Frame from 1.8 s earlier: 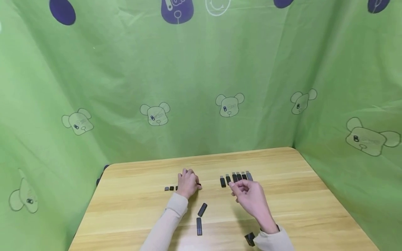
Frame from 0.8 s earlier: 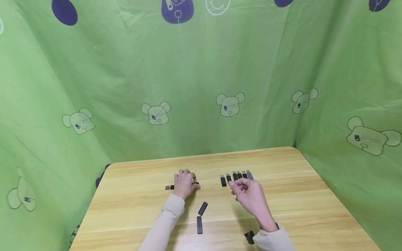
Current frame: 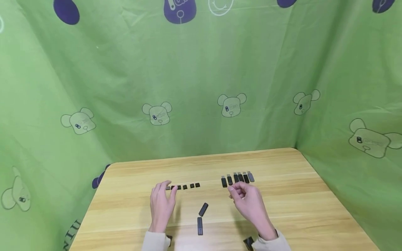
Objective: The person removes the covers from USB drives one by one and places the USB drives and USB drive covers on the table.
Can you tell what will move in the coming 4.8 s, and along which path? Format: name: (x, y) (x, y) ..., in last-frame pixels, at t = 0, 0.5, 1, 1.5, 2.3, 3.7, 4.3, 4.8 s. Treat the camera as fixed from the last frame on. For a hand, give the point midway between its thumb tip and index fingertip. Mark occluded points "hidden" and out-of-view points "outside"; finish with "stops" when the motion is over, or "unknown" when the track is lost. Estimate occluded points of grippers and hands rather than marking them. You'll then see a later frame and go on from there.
black USB drive with blue band: (200, 224) (200, 224) (200, 224) (199, 221) (201, 218) (199, 189) (198, 197) (201, 195)
small black USB cap: (200, 232) (200, 232) (200, 232) hidden hidden hidden (204, 202) (207, 190)
left hand: (184, 183) (182, 190) (181, 193) (181, 193) (185, 195) (204, 189) (204, 191) (208, 198)
right hand: (239, 189) (226, 194) (210, 211) (207, 223) (212, 221) (211, 194) (205, 199) (210, 195)

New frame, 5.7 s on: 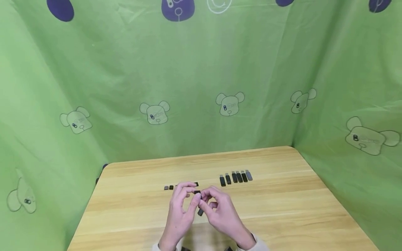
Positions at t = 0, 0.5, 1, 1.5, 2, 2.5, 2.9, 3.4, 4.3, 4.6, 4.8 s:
black USB drive with blue band: (201, 199) (196, 202) (205, 212) (218, 190) (222, 173) (219, 176) (218, 179) stops
small black USB cap: (197, 192) (192, 195) (178, 190) (165, 184) (168, 188) (168, 189) (170, 190) (172, 190) (176, 189) (182, 186) (193, 184)
right hand: (208, 199) (203, 203) (214, 215) (225, 190) (231, 172) (229, 180) (228, 184) (229, 187) (230, 184) (234, 175) (236, 170)

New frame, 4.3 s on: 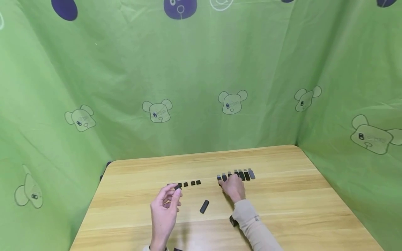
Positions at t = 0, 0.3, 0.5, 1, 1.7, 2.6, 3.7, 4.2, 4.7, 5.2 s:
small black USB cap: (178, 187) (184, 185) (195, 182) (204, 177) (206, 181) (203, 181) stops
left hand: (191, 186) (198, 184) (207, 182) (216, 177) (216, 180) (214, 181) (212, 181) (210, 178) (192, 171) (187, 180)
right hand: (232, 183) (237, 173) (238, 169) (241, 174) (244, 183) (245, 184) (242, 185) (238, 187) (229, 191) (222, 192)

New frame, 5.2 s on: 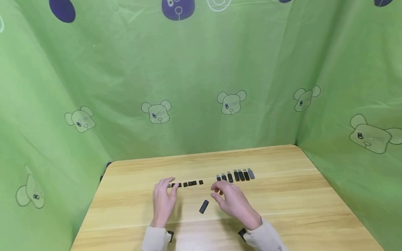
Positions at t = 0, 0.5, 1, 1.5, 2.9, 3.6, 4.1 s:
black USB drive: (203, 208) (203, 208) (203, 208) (204, 209) (201, 182) (201, 186) (203, 190)
small black USB cap: (206, 202) (206, 202) (206, 202) hidden (208, 185) (209, 185) (204, 183)
left hand: (187, 180) (183, 183) (184, 186) (186, 187) (205, 182) (206, 186) (215, 193)
right hand: (221, 192) (216, 194) (215, 206) (216, 208) (212, 183) (211, 188) (212, 188)

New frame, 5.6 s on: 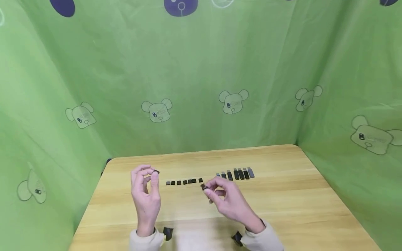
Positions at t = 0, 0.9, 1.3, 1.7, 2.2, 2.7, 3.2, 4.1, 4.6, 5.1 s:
black USB drive: (205, 188) (217, 167) (217, 167) (216, 174) (214, 179) stops
small black USB cap: (156, 172) (179, 183) (181, 183) (181, 184) (181, 186) (184, 187) (184, 189) (201, 178) (208, 178) (209, 177)
left hand: (170, 174) (192, 184) (192, 184) (193, 185) (194, 186) (197, 186) (197, 188) (213, 178) (219, 178) (220, 176)
right hand: (215, 192) (226, 165) (227, 169) (225, 175) (224, 181) (225, 183) (226, 183) (236, 168) (240, 170) (243, 176)

